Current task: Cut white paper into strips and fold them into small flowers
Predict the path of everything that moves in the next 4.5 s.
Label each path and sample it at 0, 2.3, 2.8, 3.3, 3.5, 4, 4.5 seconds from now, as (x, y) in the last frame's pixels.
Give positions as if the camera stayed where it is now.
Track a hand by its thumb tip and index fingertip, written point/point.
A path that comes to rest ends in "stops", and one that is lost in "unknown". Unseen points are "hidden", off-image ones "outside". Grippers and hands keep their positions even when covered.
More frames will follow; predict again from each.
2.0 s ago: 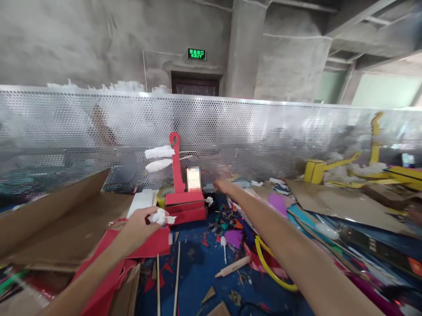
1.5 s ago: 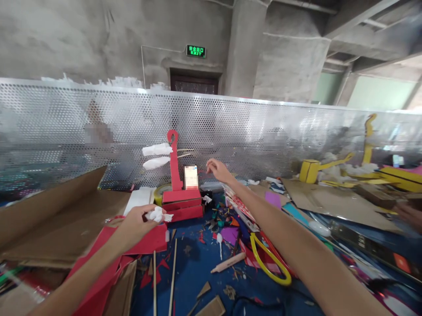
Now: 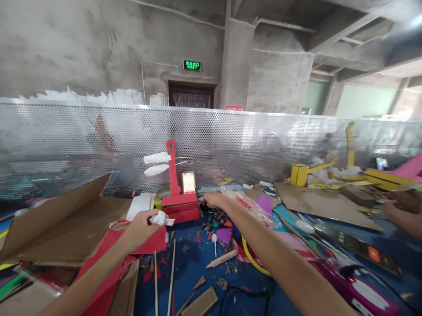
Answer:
white paper flower: (161, 219) (167, 226) (165, 219) (164, 223) (163, 223) (164, 222) (166, 226)
left hand: (164, 222)/(167, 220) (172, 230)/(173, 228) (171, 229)/(172, 227) (170, 231)/(171, 229) (170, 230)/(169, 230) (171, 232)/(169, 231) (174, 236)/(173, 236)

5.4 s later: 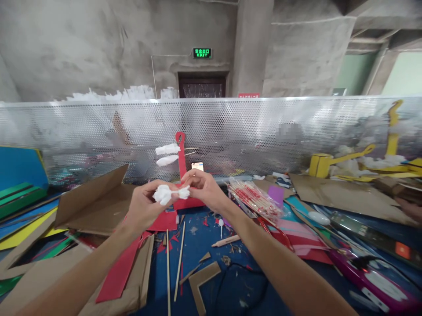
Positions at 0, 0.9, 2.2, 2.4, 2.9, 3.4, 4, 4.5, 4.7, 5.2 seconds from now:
white paper flower: (169, 194) (178, 207) (170, 195) (171, 196) (164, 201) (173, 180) (175, 180) (172, 193) (170, 197) (164, 207)
left hand: (177, 196)/(173, 192) (182, 210)/(182, 207) (176, 201)/(176, 199) (169, 195)/(176, 192) (169, 203)/(171, 200) (172, 194)/(171, 204) (170, 196)/(171, 202) (167, 208)/(170, 210) (167, 205)/(169, 207) (166, 203)/(167, 207)
right hand: (182, 193)/(183, 183) (186, 199)/(183, 204) (177, 200)/(179, 198) (179, 199)/(179, 197) (173, 202)/(173, 201) (182, 187)/(184, 186) (180, 189)/(181, 187) (178, 199)/(180, 200) (175, 208)/(176, 209) (171, 209)/(172, 208)

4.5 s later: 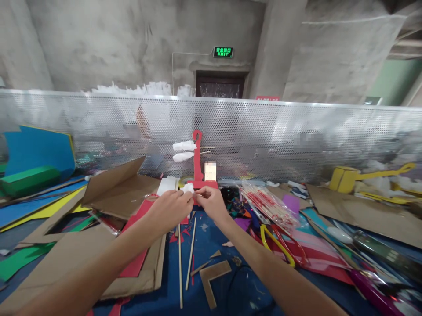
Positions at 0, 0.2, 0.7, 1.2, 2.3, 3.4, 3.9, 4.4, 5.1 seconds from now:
white paper flower: (189, 189) (187, 192) (181, 201) (191, 183) (195, 199) (198, 193) (191, 200) (198, 183) (221, 172)
left hand: (184, 202)/(186, 205) (185, 199)/(186, 202) (183, 197)/(183, 202) (186, 199)/(181, 208) (185, 193)/(187, 198) (182, 189)/(187, 192) (182, 193)/(182, 201) (190, 192)/(189, 202) (188, 179)/(188, 176)
right hand: (194, 195)/(195, 196) (190, 204)/(191, 204) (188, 204)/(189, 203) (196, 191)/(194, 192) (202, 196)/(195, 193) (200, 197)/(199, 192) (195, 203)/(191, 201) (201, 190)/(199, 185) (228, 180)/(224, 178)

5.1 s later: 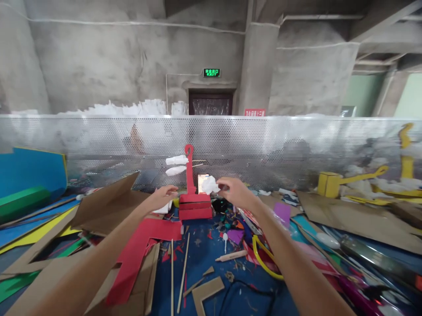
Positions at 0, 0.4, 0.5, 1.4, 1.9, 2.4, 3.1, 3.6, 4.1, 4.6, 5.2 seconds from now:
white paper flower: (210, 185) (208, 184) (203, 182) (198, 186) (197, 186) (197, 187) (197, 189) (195, 190) (195, 189) (195, 184) (194, 184)
left hand: (179, 193)/(180, 190) (190, 181)/(190, 181) (189, 181)/(190, 181) (190, 184)/(188, 189) (188, 188)/(188, 188) (188, 186)/(186, 187) (195, 184)/(194, 181) (190, 188)/(196, 184) (191, 187)/(192, 184) (190, 184)/(187, 186) (188, 186)/(185, 189)
right hand: (217, 192)/(213, 191) (215, 189)/(211, 188) (210, 187)/(205, 187) (199, 191)/(195, 188) (195, 191)/(197, 186) (194, 192)/(195, 185) (196, 193)/(197, 188) (193, 195)/(198, 188) (193, 194)/(196, 186) (193, 190)/(194, 187) (193, 186)/(195, 190)

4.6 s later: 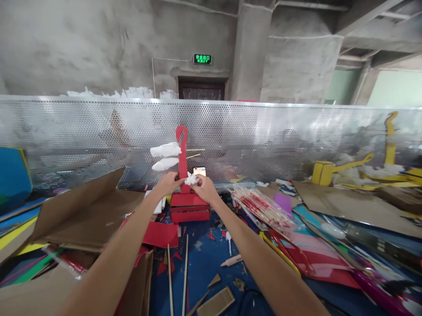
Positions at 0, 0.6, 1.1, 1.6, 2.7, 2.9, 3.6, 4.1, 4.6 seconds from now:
left hand: (186, 179)/(183, 181) (183, 182)/(181, 185) (185, 183)/(181, 186) (184, 183)/(180, 188) (190, 175)/(187, 177) (191, 180)/(188, 175) (189, 178)/(188, 175) (186, 183)/(189, 178) (186, 181)/(182, 177)
right hand: (190, 185)/(190, 182) (190, 181)/(192, 185) (191, 180)/(194, 185) (191, 178)/(195, 185) (196, 175)/(194, 182) (195, 176)/(195, 182) (194, 182)/(194, 179) (196, 193)/(194, 181) (197, 203)/(193, 188)

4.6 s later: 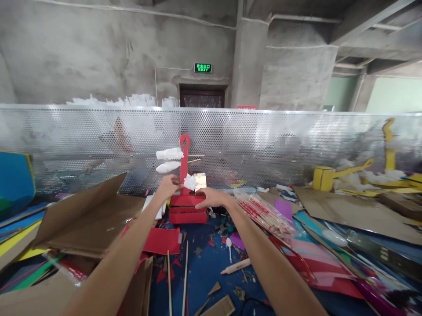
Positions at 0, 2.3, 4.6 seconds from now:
left hand: (186, 186)/(182, 182) (151, 206)/(148, 204) unknown
right hand: (197, 209)/(193, 194) (215, 241)/(215, 242) (216, 254)/(216, 254)

